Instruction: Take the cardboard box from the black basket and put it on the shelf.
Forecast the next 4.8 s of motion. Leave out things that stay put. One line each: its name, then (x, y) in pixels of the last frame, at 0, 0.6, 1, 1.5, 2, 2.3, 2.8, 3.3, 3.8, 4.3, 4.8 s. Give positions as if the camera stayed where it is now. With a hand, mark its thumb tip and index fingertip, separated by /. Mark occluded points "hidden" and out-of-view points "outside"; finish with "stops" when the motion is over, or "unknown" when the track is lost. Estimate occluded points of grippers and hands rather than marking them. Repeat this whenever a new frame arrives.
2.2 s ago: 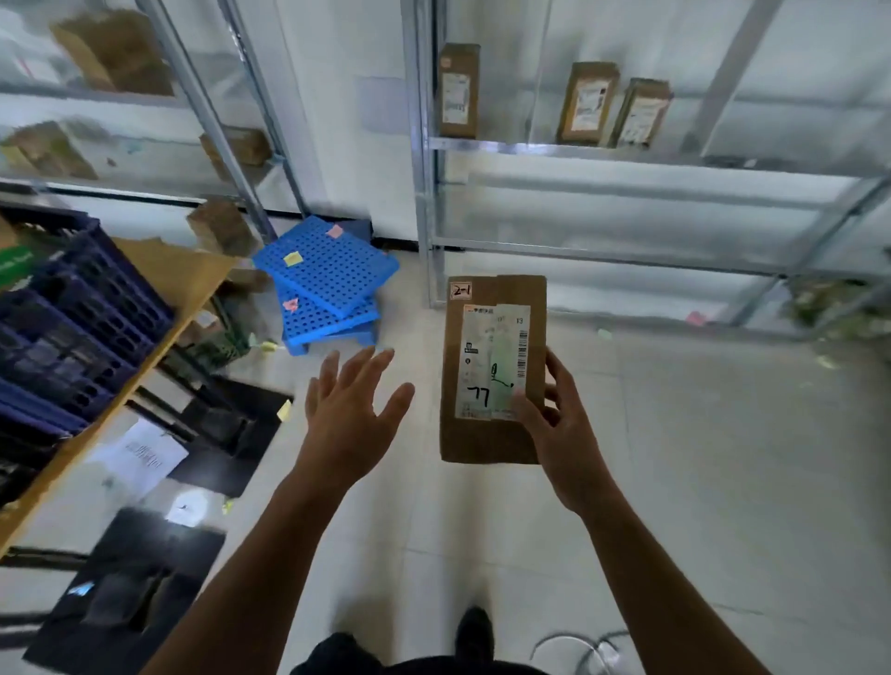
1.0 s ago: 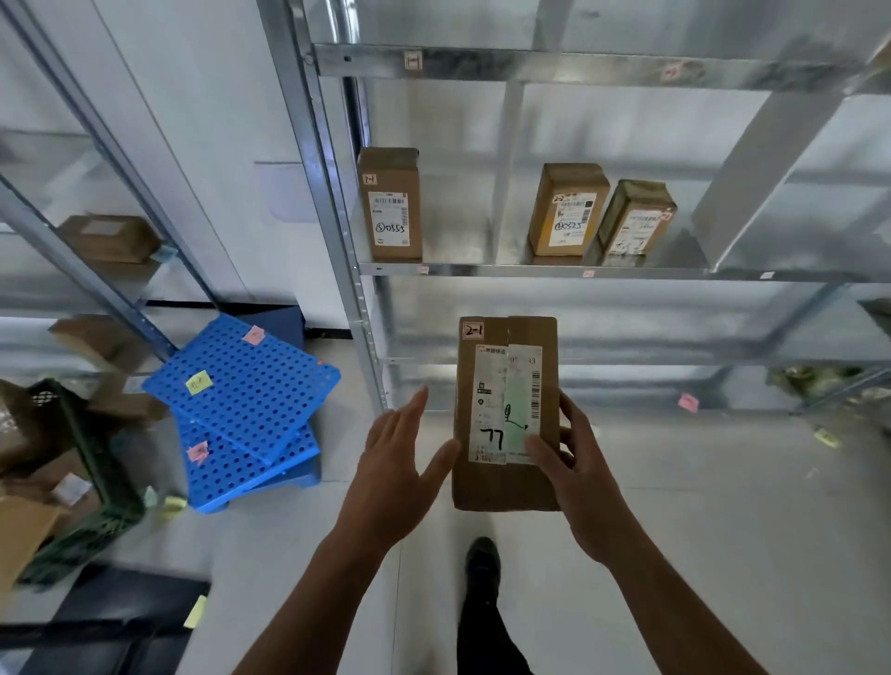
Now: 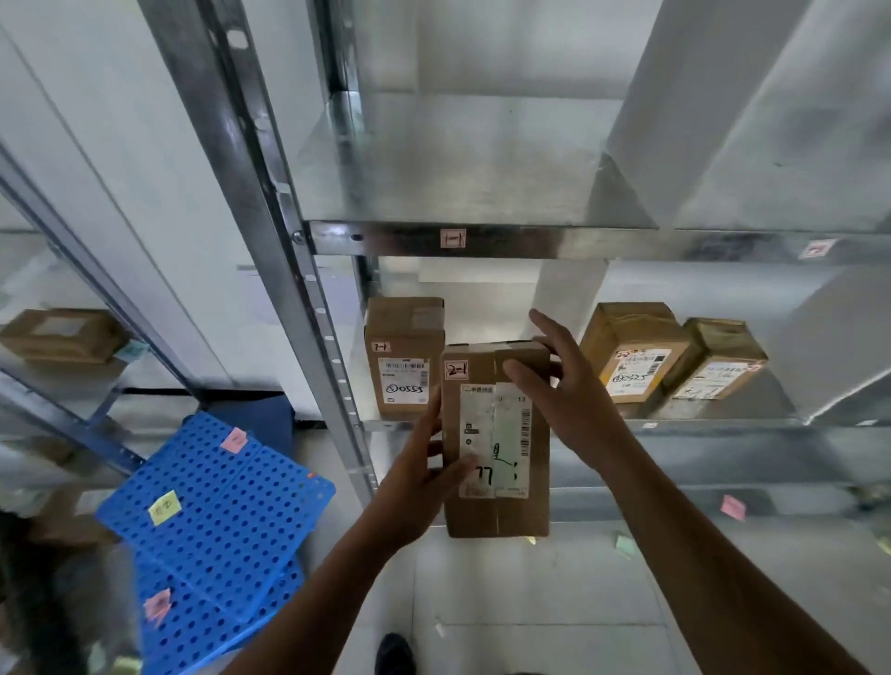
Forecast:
cardboard box with white-green label marked 77: (496, 438) (511, 373) (486, 346) (481, 356) (482, 352) (489, 343) (486, 349) (483, 347) (484, 348) (491, 347) (491, 347)
left hand: (468, 459)/(444, 387) (432, 322)/(413, 288) (431, 316)/(433, 315) (441, 335)/(429, 312) (450, 344)/(431, 316) (436, 319)/(420, 310) (432, 312)/(418, 286) (438, 315)/(416, 283) (438, 316)/(419, 285) (437, 320)/(418, 286) (453, 419)/(411, 383)
right hand: (509, 362)/(531, 315) (518, 354)/(534, 312) (497, 332)/(511, 298) (487, 330)/(502, 305) (494, 319)/(502, 292) (479, 318)/(482, 303) (481, 321)/(481, 306) (479, 307)/(484, 300) (481, 307)/(483, 286) (469, 320)/(473, 303) (497, 398)/(483, 364)

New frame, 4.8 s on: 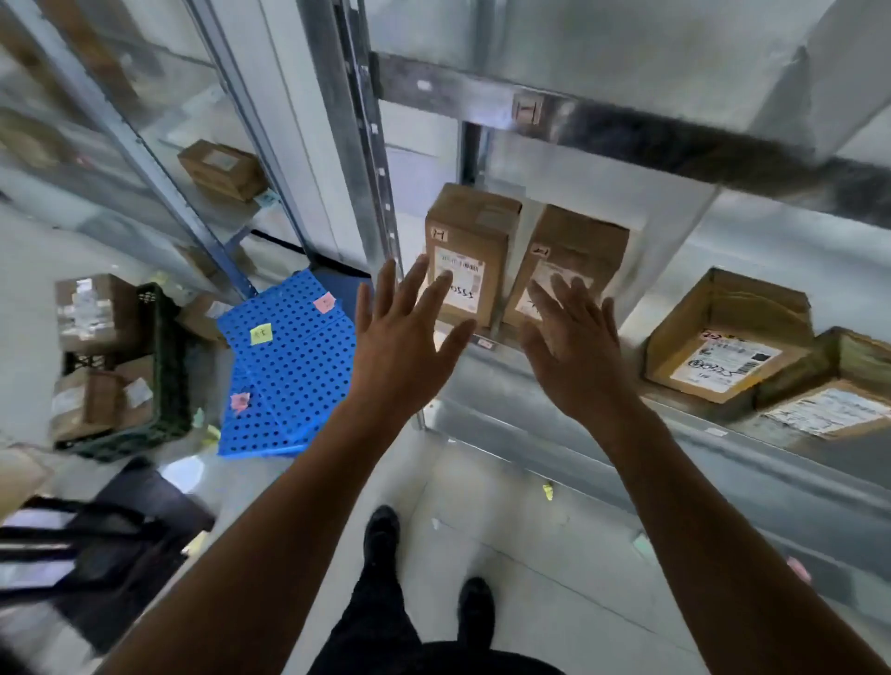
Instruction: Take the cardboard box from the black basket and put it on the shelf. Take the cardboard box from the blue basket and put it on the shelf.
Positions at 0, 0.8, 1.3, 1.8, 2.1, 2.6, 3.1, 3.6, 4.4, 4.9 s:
left hand: (470, 321)/(445, 274) outside outside outside outside outside outside outside outside outside
right hand: (525, 317)/(530, 283) (87, 674)/(123, 569) outside outside outside outside outside outside outside outside

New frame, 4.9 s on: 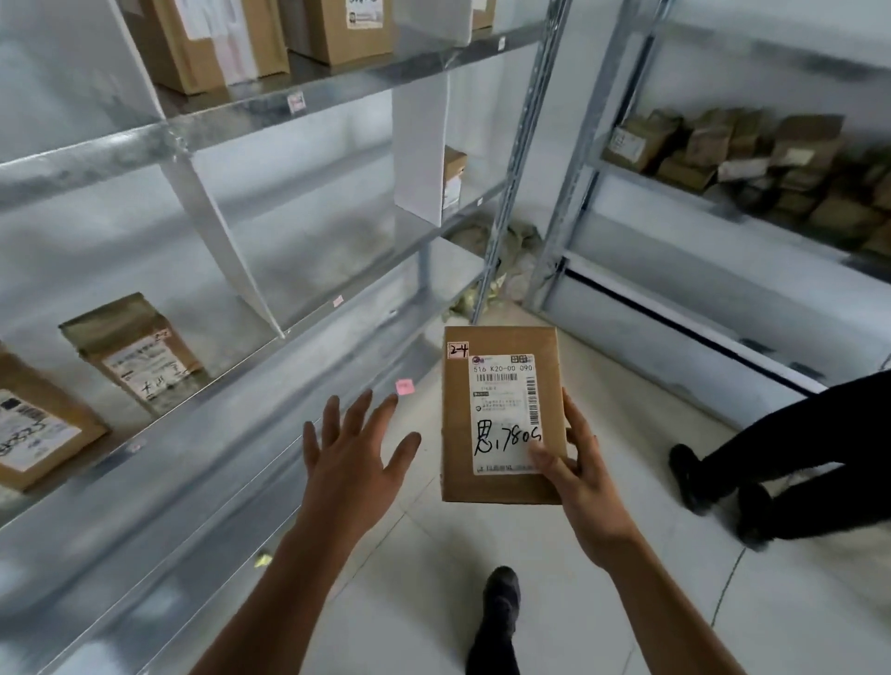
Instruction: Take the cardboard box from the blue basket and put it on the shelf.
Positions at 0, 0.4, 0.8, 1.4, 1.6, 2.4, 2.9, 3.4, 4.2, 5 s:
cardboard box with green tape, marked 2-4: (503, 413) (572, 302) (570, 260) (557, 191) (547, 186) (509, 130) (489, 135) (493, 127) (504, 108) hidden
left hand: (414, 435)/(392, 394) (515, 305)/(482, 281) (531, 258)/(501, 244) (525, 195)/(506, 186) (521, 190)/(502, 179) (507, 144)/(481, 113) (494, 156)/(468, 134) (474, 145)/(447, 151) (496, 155)/(467, 157) (519, 380)/(493, 411)
right hand: (530, 449)/(559, 391) (604, 317)/(615, 283) (593, 266)/(603, 243) (576, 192)/(582, 176) (563, 180)/(568, 172) (525, 137)/(518, 122) (500, 121)/(499, 124) (490, 118)/(472, 114) (504, 126)/(485, 118) (489, 338)/(450, 340)

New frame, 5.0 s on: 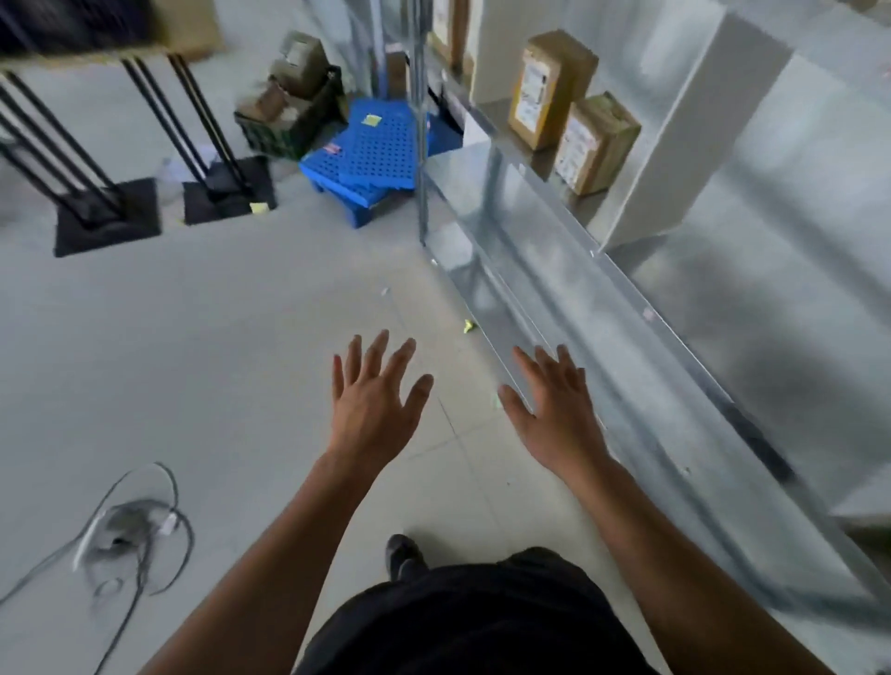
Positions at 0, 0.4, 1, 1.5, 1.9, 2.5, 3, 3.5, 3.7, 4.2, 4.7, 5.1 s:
left hand: (426, 374)/(409, 337) (278, 305)/(258, 283) (137, 125)/(113, 116) (5, 45)/outside outside outside outside outside outside outside outside outside
right hand: (504, 384)/(519, 343) (351, 291)/(358, 259) (210, 121)/(213, 103) (80, 51)/(86, 36) outside outside outside outside outside outside outside outside

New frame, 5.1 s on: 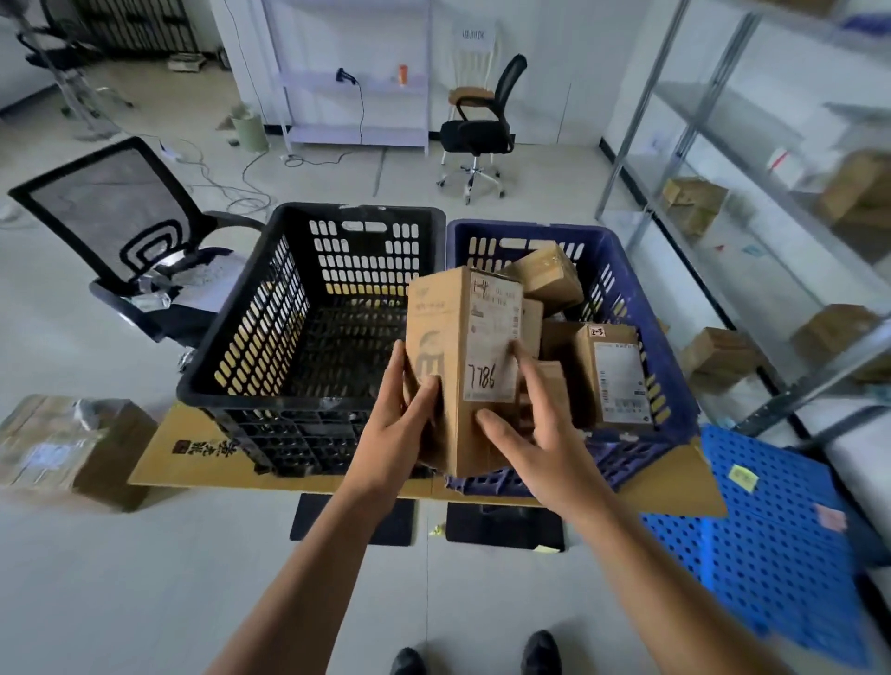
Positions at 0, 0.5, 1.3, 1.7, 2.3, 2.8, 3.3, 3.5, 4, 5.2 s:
tall cardboard box with dark logo, marked 7786: (465, 370) (481, 394) (665, 467) outside hidden hidden hidden hidden hidden hidden
left hand: (436, 380)/(409, 336) (456, 403)/(436, 346) (591, 451)/(577, 403) (716, 620)/(713, 539) outside unknown
right hand: (474, 414)/(508, 338) (487, 426)/(512, 354) (681, 491)/(730, 443) outside unknown

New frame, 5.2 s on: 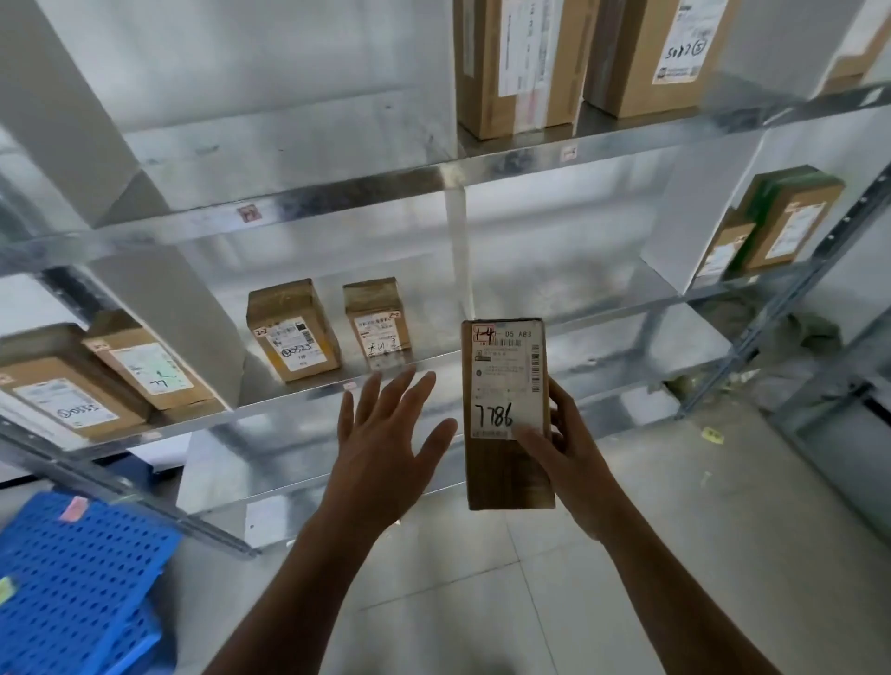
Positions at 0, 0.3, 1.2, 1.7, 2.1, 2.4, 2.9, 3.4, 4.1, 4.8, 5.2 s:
tall cardboard box with dark logo, marked 7786: (507, 413) (419, 379) (145, 367) (338, 361) (682, 351) (853, 370) outside outside outside outside outside
left hand: (454, 423)/(431, 371) (359, 404)/(340, 348) (28, 422)/(25, 356) (233, 383)/(239, 318) (607, 363)/(590, 304) (773, 352)/(754, 304) outside outside outside outside outside
right hand: (512, 426)/(531, 378) (422, 396)/(445, 338) (147, 387)/(173, 313) (341, 380)/(370, 313) (690, 372)/(731, 313) (870, 391)/outside outside outside outside outside outside

